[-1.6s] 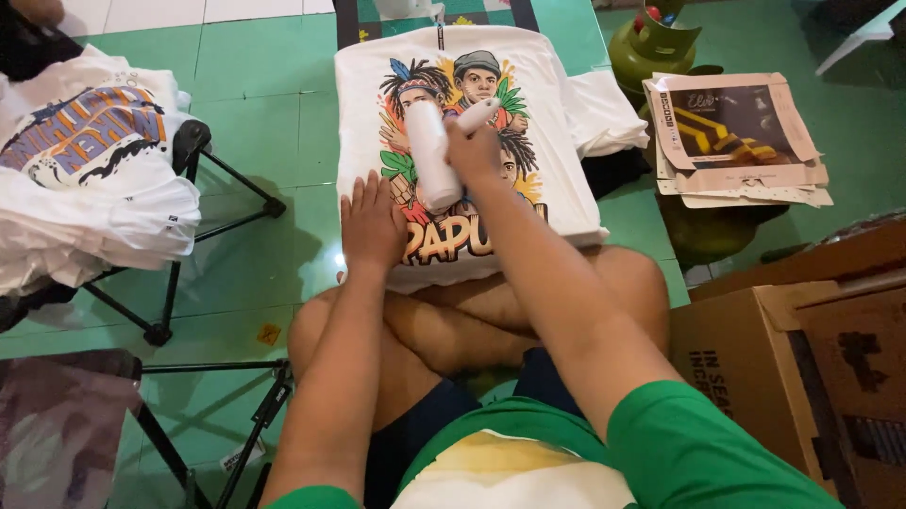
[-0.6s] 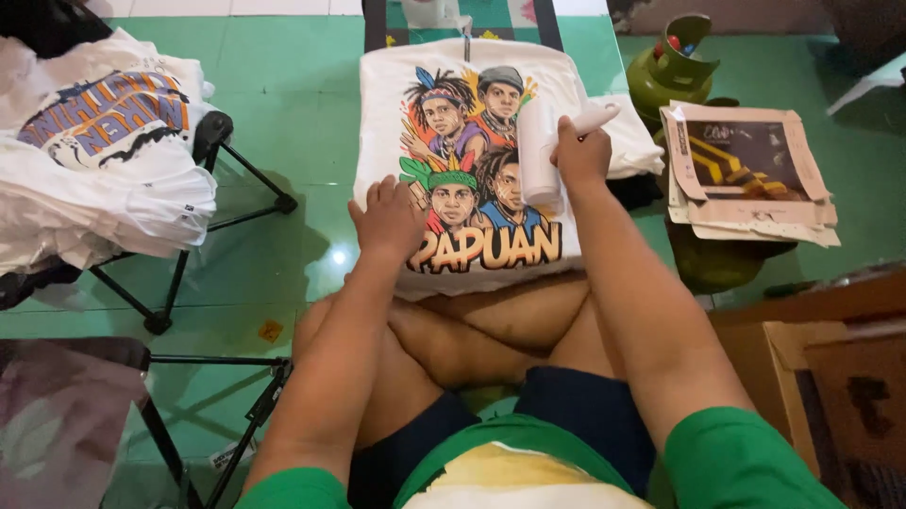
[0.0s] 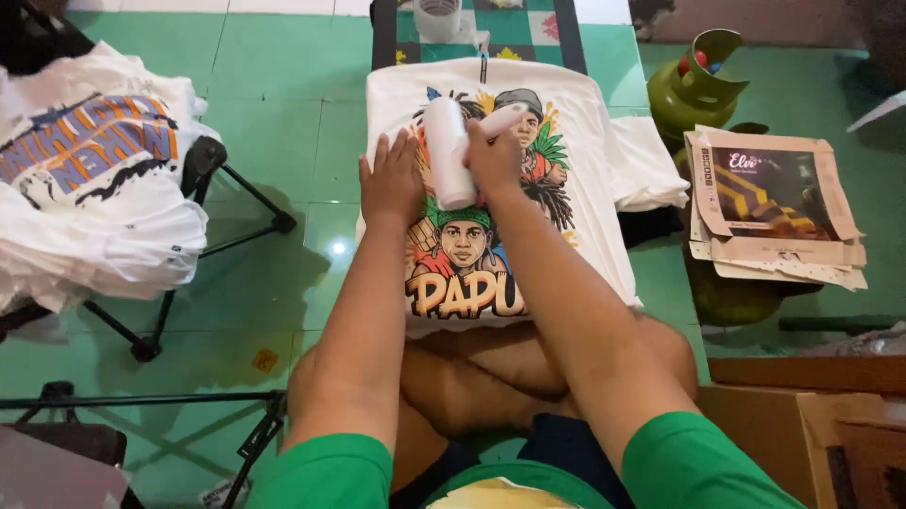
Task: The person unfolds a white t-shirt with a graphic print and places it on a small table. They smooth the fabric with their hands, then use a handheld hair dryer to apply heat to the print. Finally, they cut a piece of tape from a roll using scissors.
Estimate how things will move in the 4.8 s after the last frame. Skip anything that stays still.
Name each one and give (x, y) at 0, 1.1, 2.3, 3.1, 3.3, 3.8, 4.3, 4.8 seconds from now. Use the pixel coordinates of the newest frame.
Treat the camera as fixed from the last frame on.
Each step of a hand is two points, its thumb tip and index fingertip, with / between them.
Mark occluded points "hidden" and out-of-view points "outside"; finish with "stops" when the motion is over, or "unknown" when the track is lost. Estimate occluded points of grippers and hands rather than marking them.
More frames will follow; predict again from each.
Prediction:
white lint roller: (459, 146) (505, 121) (561, 128) (515, 168) (558, 166) (523, 165) (507, 178) (567, 177)
right hand: (472, 126)/(468, 157) (527, 97)/(518, 126) (579, 99)/(574, 121) (535, 144)/(531, 158) (581, 141)/(573, 159) (541, 135)/(531, 166) (529, 151)/(521, 180) (598, 148)/(578, 180)

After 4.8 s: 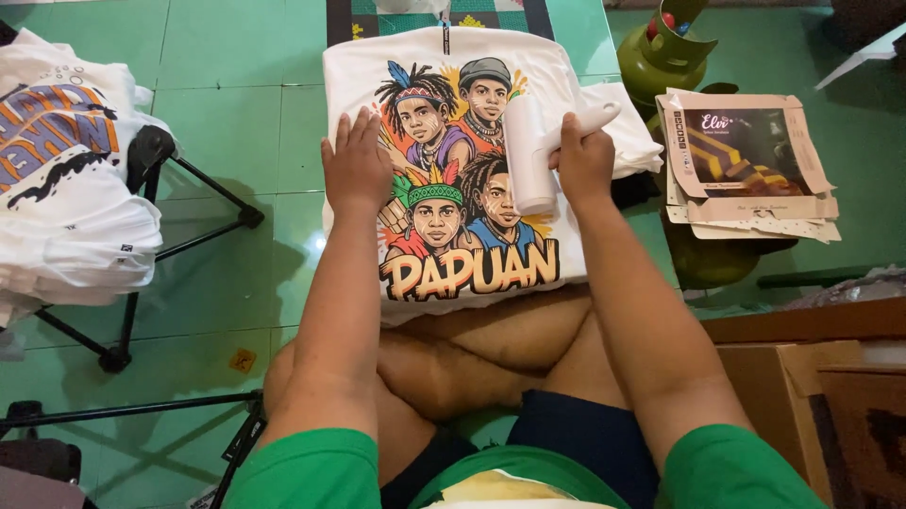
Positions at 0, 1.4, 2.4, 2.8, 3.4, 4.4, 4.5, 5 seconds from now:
white lint roller: (539, 150) (435, 210) (446, 221) (566, 206) (560, 175) (544, 206) (543, 207) (536, 218)
left hand: (377, 147)/(377, 120) (376, 152)/(377, 122) (375, 151)/(377, 123) (372, 144)/(377, 121) (476, 278)/(480, 246) (464, 316)/(432, 247) (451, 308)/(435, 244) (437, 290)/(431, 231)
right hand: (568, 117)/(551, 152) (459, 181)/(450, 224) (471, 195)/(459, 225) (601, 182)/(585, 218) (628, 175)/(590, 189) (606, 200)/(578, 206) (603, 200)/(574, 207) (579, 206)/(549, 237)

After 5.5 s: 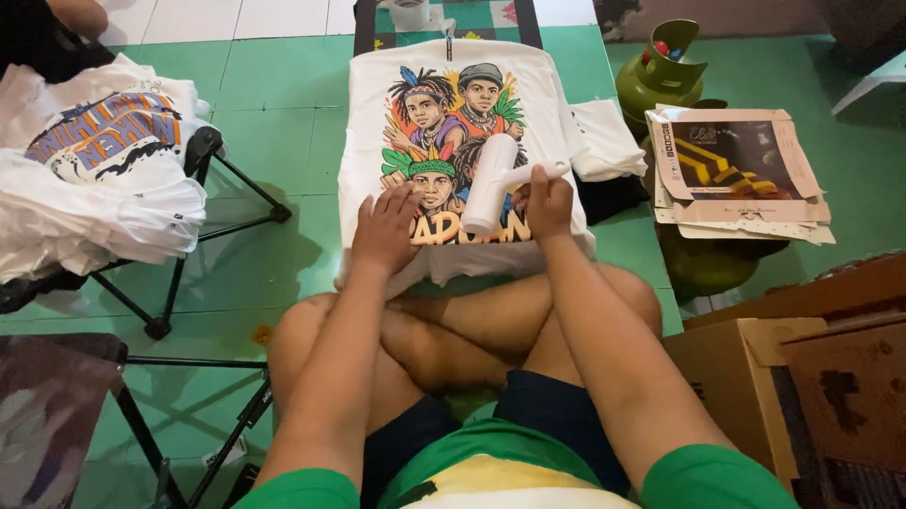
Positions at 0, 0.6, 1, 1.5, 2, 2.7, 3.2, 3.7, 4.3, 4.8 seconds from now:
white lint roller: (501, 181) (502, 181) (506, 182) (518, 193) (421, 198) (519, 194) (430, 197) (531, 191) (429, 194) (574, 175)
left hand: (424, 243)/(419, 195) (422, 237)/(418, 195) (423, 242)/(418, 192) (394, 252)/(390, 196) (410, 265)/(384, 192) (405, 261)/(386, 196) (408, 261)/(378, 195) (410, 261)/(384, 195) (408, 269)/(381, 196) (404, 263)/(382, 195)
right hand: (539, 166)/(519, 198) (530, 161)/(516, 196) (536, 162)/(523, 178) (542, 166)/(532, 173) (433, 170)/(430, 179) (536, 168)/(533, 172) (439, 173)/(439, 178) (548, 165)/(547, 173) (441, 177)/(442, 185) (611, 159)/(605, 165)

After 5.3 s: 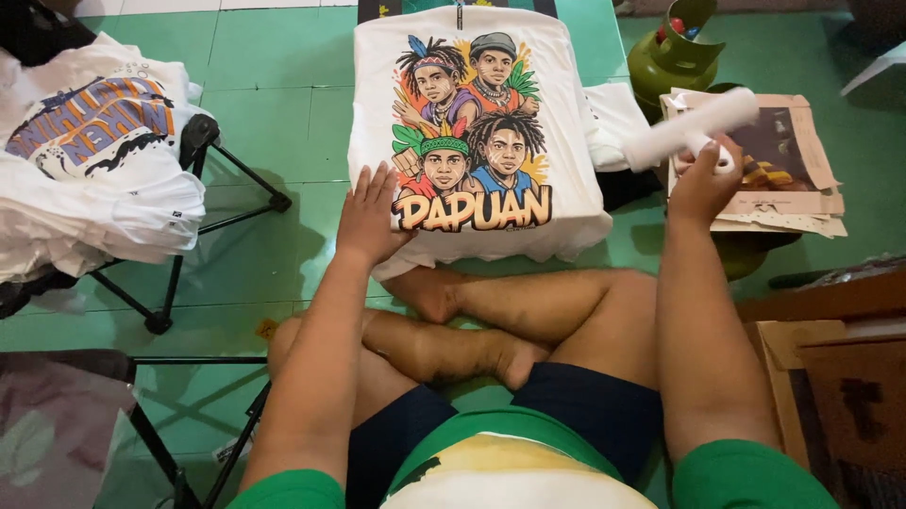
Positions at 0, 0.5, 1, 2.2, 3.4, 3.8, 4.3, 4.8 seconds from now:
white lint roller: (692, 131) (658, 185) (630, 227) stops
left hand: (416, 237)/(392, 174) (405, 236)/(394, 173) (407, 220)/(396, 174) (452, 66)/(438, 41) (413, 65)/(411, 41) (413, 66)/(411, 41) (413, 65)/(412, 41) (419, 59)/(414, 37)
right hand: (709, 143)/(712, 139) (606, 232)/(624, 229) (598, 178)/(598, 191) (466, 73)/(474, 47) (481, 28)/(477, 24) (482, 19)/(464, 27) (486, 32)/(478, 39) (495, 43)/(485, 29)

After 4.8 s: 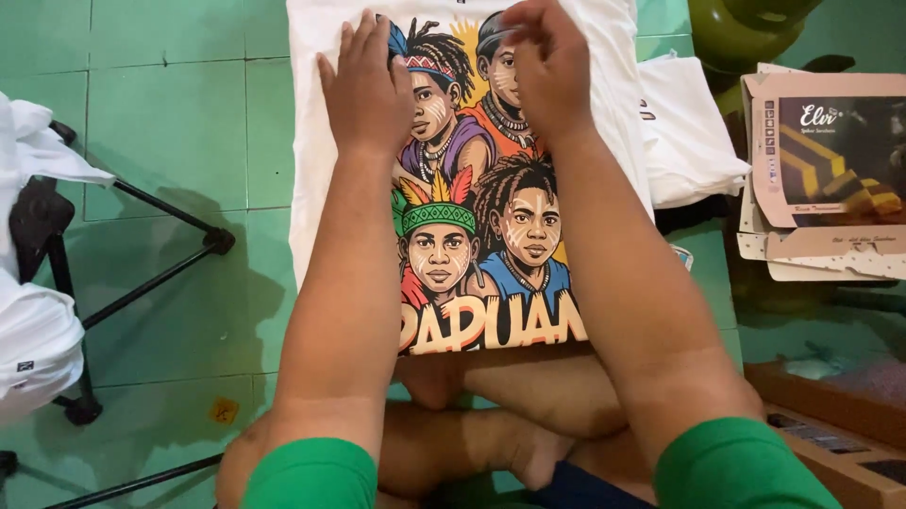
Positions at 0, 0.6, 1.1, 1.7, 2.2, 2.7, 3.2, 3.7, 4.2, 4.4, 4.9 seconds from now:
roll of clear tape: hidden hidden hidden hidden hidden outside outside outside outside outside (307, 64)
small blue-handled scissors: hidden hidden hidden hidden hidden hidden outside (494, 57) (538, 183) (557, 235) (549, 271)
left hand: (397, 58)/(387, 17) (448, 80)/(447, 35) (434, 75)/(439, 31) (461, 128)/(449, 40) (449, 86)/(437, 35) (450, 91)/(436, 32) (359, 11)/outside (382, 7)/outside (408, 16)/(388, 2) (422, 22)/outside (367, 106)/(276, 40)
right hand: (524, 40)/(508, 19) (519, 63)/(491, 58) (520, 62)/(493, 60) (513, 63)/(490, 64) (513, 36)/(493, 17) outside (386, 2)/outside outside unknown

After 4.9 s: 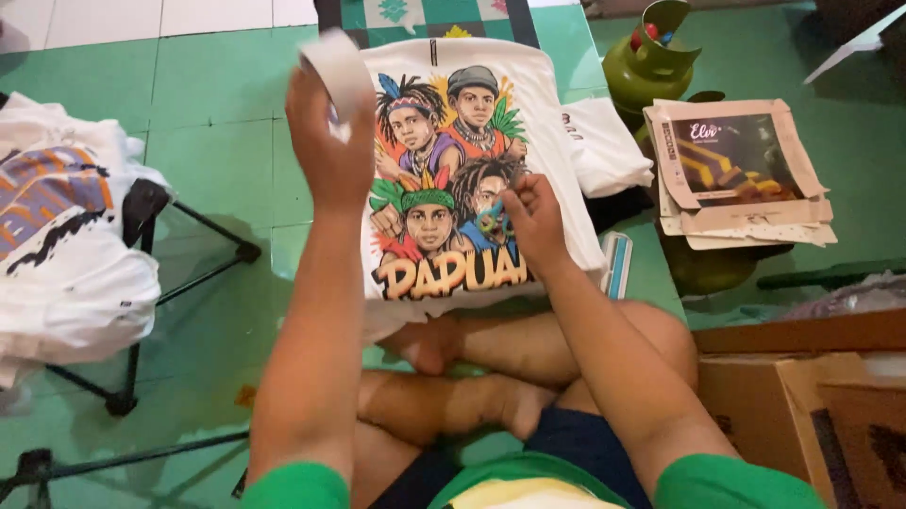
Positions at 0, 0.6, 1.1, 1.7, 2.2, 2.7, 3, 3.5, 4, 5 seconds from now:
roll of clear tape: (335, 75) (417, 360) (461, 425) (489, 472) (495, 463) (495, 457) (498, 449) (503, 442) (510, 469) (508, 468)
small blue-handled scissors: (495, 215) (527, 366) (547, 446) (551, 460) (557, 445) (553, 428) (546, 425) (554, 410) (572, 407) (568, 424)
left hand: (369, 98)/(319, 63) (458, 382)/(426, 378) (498, 458)/(469, 448) (529, 508)/(495, 483) (525, 499)/(497, 486) (521, 491)/(495, 472) (522, 470)/(496, 468) (524, 486)/(490, 494) outside/(513, 501) (507, 463)/(502, 453)
right hand: (505, 191)/(512, 189) (496, 327)/(492, 316) (499, 432)/(504, 411) (512, 446)/(509, 433) (516, 427)/(515, 426) (512, 430)/(513, 418) (512, 422)/(514, 413) (520, 413)/(523, 417) (532, 387)/(534, 397) (529, 436)/(538, 442)

